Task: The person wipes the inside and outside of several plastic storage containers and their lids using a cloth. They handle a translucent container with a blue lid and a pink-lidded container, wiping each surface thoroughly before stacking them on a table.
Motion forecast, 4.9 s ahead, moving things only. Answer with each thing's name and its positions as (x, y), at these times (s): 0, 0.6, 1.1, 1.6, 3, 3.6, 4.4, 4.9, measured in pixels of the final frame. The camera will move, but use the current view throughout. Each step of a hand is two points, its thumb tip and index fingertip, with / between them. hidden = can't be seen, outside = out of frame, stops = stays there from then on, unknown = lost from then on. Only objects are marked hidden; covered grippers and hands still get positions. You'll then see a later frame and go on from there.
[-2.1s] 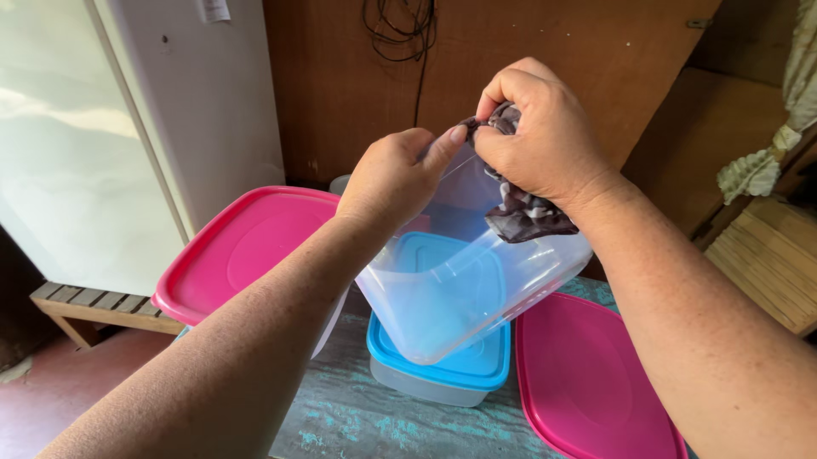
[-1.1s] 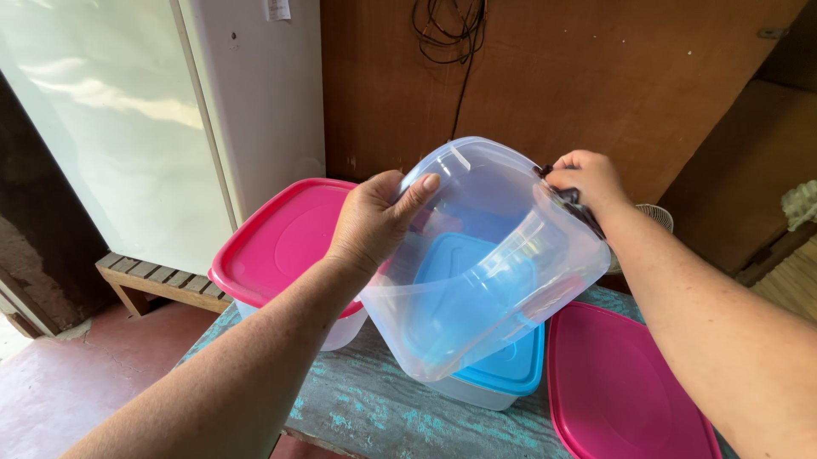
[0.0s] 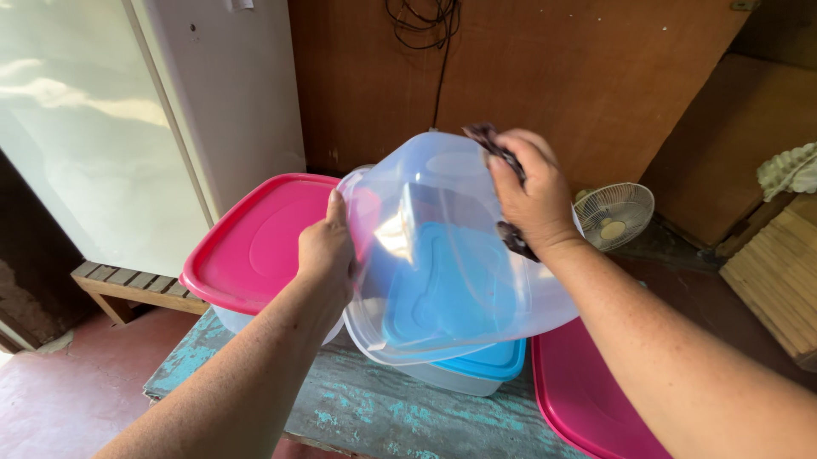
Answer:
large translucent open container: (453, 252) (420, 272) (431, 275) (428, 276) (430, 277) (423, 276) stops
dark patterned cloth: (506, 191) (505, 269) (401, 249) (473, 210) (458, 257) (499, 255) stops
left hand: (332, 192)/(362, 227) (300, 249)/(325, 273) (301, 257)/(322, 276) (299, 261)/(322, 283) (297, 261)/(320, 284) stops
right hand: (495, 160)/(499, 145) (496, 236)/(501, 221) (359, 216)/(360, 195) (448, 182)/(448, 182) (421, 218)/(420, 213) (460, 209)/(464, 210) (453, 211)/(456, 210) (457, 215)/(460, 214)

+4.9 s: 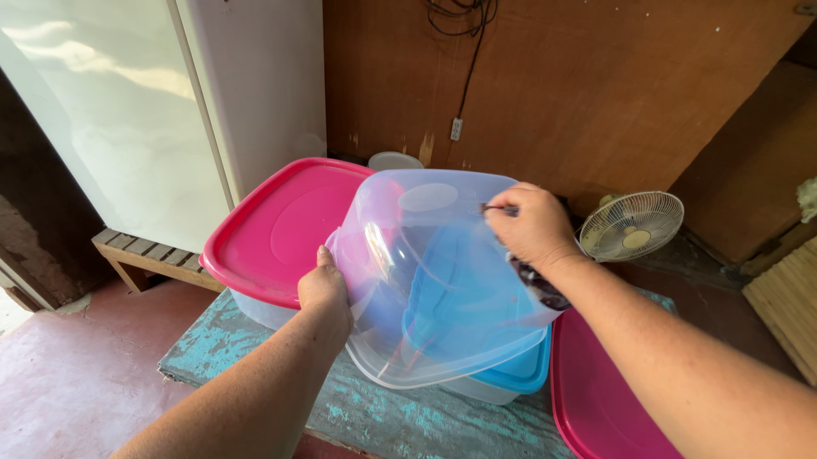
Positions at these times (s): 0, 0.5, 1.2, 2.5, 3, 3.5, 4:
dark patterned cloth: (527, 261) (504, 270) (499, 248) (445, 268) (516, 213) (557, 269) (462, 284)
right hand: (491, 213)/(494, 212) (460, 217)/(455, 213) (459, 195)/(456, 190) (395, 217)/(384, 194) (482, 173)/(480, 165) (530, 224)/(530, 215) (403, 223)/(396, 206)

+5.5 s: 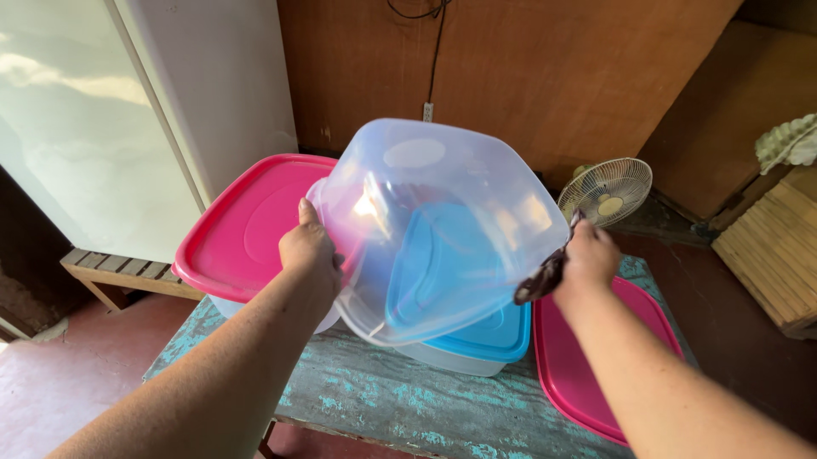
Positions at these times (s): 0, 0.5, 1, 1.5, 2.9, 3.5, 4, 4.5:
large translucent open container: (437, 229) (422, 192) (458, 186) (486, 237) (501, 245) (512, 247) (552, 249) (568, 251)
dark patterned cloth: (549, 268) (458, 314) (449, 312) stops
loose pink lid: (608, 357) (608, 357) (608, 357) (608, 357) (608, 357) (608, 357) (608, 357) (621, 348)
left hand: (303, 200)/(334, 230) (308, 142)/(345, 180) (446, 138)/(412, 156) (522, 263)/(488, 220) (421, 206)/(412, 203) (425, 215)/(429, 201) (459, 216)/(469, 182) (475, 221)/(476, 179)
right hand: (585, 219)/(572, 217) (483, 256)/(470, 265) (523, 251)/(515, 252) (571, 262)/(543, 257) (628, 286)/(602, 296) (646, 350)/(649, 357) (694, 404)/(695, 391) (688, 417)/(688, 415)

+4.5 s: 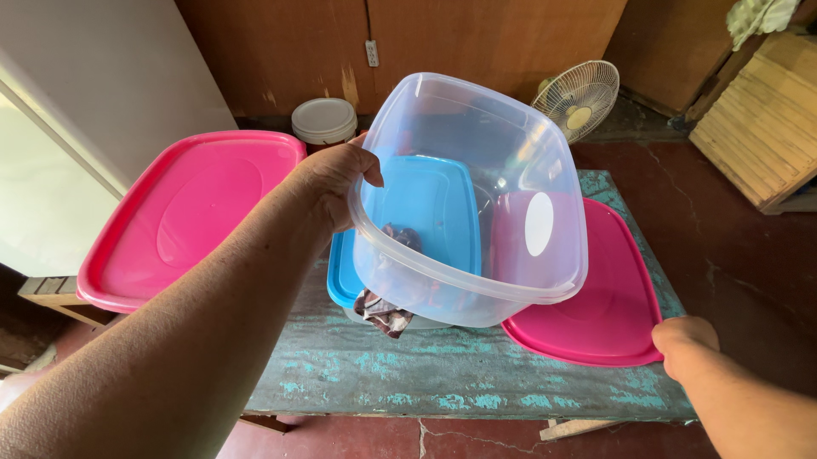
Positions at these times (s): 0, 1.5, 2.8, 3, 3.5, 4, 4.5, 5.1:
large translucent open container: (470, 204) (607, 229) (602, 230) (604, 233) (601, 247) stops
container with blue lid: (406, 242) (406, 242) (406, 242) (406, 242) (406, 242) (406, 242) (395, 254) (395, 285)
left hand: (380, 184)/(383, 132) (540, 222)/(542, 169) (541, 237)/(533, 191) (542, 230)/(522, 202) (475, 246)/(471, 214) (332, 298)/(317, 273) (329, 300)/(325, 303) (318, 337)/(326, 330)
right hand: (661, 336)/(662, 333) (665, 309)/(667, 301) (671, 318)/(669, 311) (683, 344)/(681, 330) (612, 367)/(609, 361) (463, 302)/(475, 291) (451, 314)/(469, 286) (472, 335)/(474, 315)

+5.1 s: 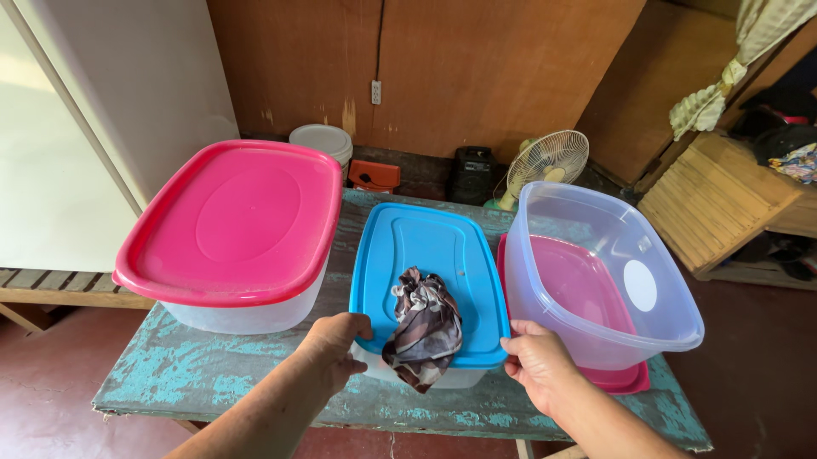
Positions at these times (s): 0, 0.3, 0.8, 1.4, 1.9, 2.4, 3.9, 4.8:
dark patterned cloth: (423, 328) (423, 328) (423, 328) (423, 328) (423, 328) (423, 328) (423, 328) (416, 218)
container with blue lid: (428, 293) (427, 282) (440, 251) (428, 242) (416, 238) (415, 226) (408, 240) (404, 243)
container with pink lid: (237, 235) (237, 235) (237, 235) (237, 235) (224, 232) (323, 248) (387, 303) (387, 303)
left hand: (371, 330)/(368, 328) (368, 328)/(359, 326) (365, 298)/(364, 289) (301, 268)/(298, 267) (212, 279)/(195, 278) (323, 296)/(291, 282) (324, 223)/(310, 203) (336, 225)/(303, 204)
right hand: (503, 340)/(500, 325) (509, 333)/(505, 318) (527, 287)/(518, 286) (527, 279)/(509, 273) (517, 271)/(495, 269) (517, 260)/(493, 255) (412, 238)/(411, 196) (406, 207)/(392, 192)

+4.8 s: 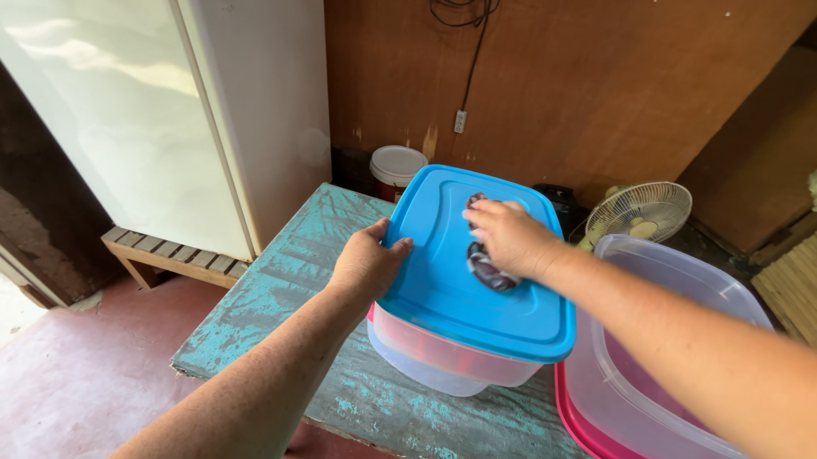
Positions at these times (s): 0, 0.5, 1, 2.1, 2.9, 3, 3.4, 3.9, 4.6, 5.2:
dark patterned cloth: (489, 249) (517, 211) (515, 223) (506, 399) (540, 427) (550, 360) (510, 270) (507, 207) (459, 180) (422, 169)
left hand: (409, 240)/(382, 217) (405, 242)/(379, 221) (403, 239)/(380, 219) (404, 240)/(382, 220) (405, 239)/(383, 219) (404, 241)/(383, 221) (404, 240)/(383, 221) (391, 230)/(387, 219) (389, 224)/(385, 214) (389, 214)/(383, 217)
right hand: (476, 234)/(465, 217) (497, 192)/(495, 179) (508, 214)/(497, 198) (512, 388)/(497, 372) (534, 355)/(519, 356) (551, 299)/(532, 288) (488, 245)/(482, 223) (492, 196)/(507, 193) (448, 161)/(452, 174) (424, 172)/(418, 172)

